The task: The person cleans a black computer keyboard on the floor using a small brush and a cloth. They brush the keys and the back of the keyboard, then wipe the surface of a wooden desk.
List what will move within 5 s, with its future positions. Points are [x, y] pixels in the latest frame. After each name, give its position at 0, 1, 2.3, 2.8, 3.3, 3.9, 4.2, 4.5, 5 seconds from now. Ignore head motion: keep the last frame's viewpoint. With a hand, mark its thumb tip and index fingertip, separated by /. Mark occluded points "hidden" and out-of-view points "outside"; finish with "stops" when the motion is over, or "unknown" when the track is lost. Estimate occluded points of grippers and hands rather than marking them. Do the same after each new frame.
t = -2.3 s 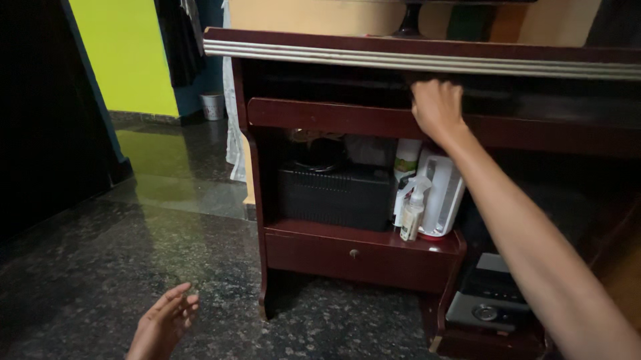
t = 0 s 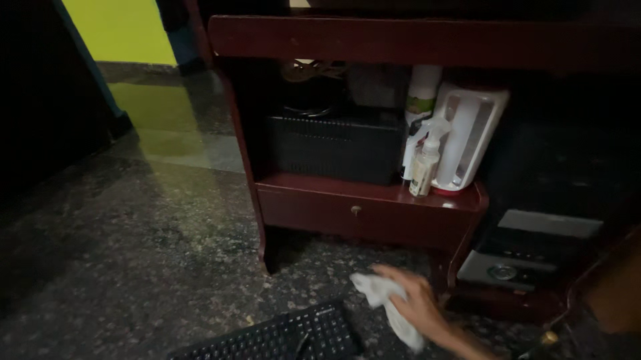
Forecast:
white cloth: [389, 303] [343, 218] outside outside outside [545, 57] [375, 55] [503, 57] [399, 67]
dark red wooden sliding keyboard tray: [481, 42] [481, 42] [481, 102] [493, 106] [527, 113] [524, 107] [529, 114] [517, 114] [522, 107]
left hand: [294, 345]/[295, 342] [344, 213]/[346, 200] [354, 51]/[348, 69] [345, 57]/[340, 78] [365, 62]/[351, 87] [366, 84]/[354, 93] [366, 100]/[355, 110] [364, 98]/[346, 124] [364, 93]/[346, 117]
right hand: [390, 298]/[378, 274] [364, 222]/[367, 202] outside outside outside [548, 64]/[539, 72] [380, 68]/[376, 85] [474, 70]/[475, 78] [412, 66]/[411, 82]

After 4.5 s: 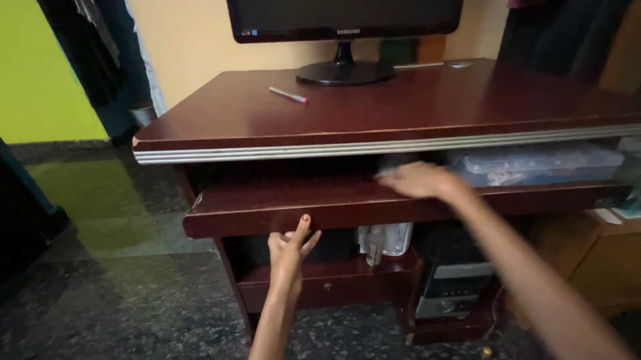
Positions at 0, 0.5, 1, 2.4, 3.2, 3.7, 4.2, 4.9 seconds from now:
white cloth: [393, 167] [324, 175] [269, 174] hidden hidden [312, 180] [311, 196] [425, 203]
dark red wooden sliding keyboard tray: [411, 202] [410, 200] [397, 198] [383, 205] [345, 212] [390, 202] [436, 204] [422, 200]
right hand: [376, 181]/[379, 178] [334, 177]/[335, 181] [277, 170]/[275, 173] [322, 151]/[315, 141] [248, 179]/[235, 173] [328, 179]/[315, 177] [319, 190]/[297, 176] [433, 197]/[429, 195]

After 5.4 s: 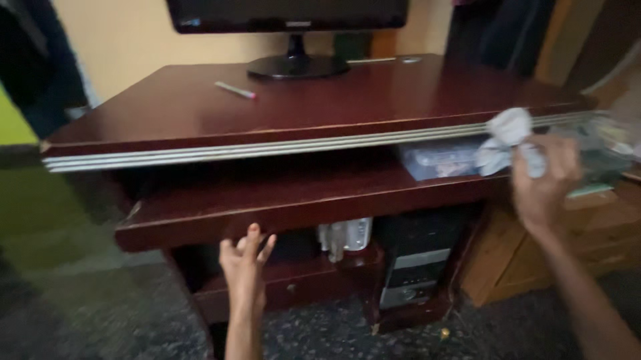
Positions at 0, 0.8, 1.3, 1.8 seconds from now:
white cloth: [507, 142] [533, 140] [477, 218] [457, 203]
dark red wooden sliding keyboard tray: [361, 198] [365, 198] [373, 196] [371, 190]
left hand: [253, 228]/[243, 232] [255, 226]/[243, 234] [258, 229]/[239, 233] [251, 216]/[225, 227]
right hand: [516, 152]/[519, 143] [538, 146]/[537, 141] [494, 190]/[479, 198] [464, 181]/[456, 186]

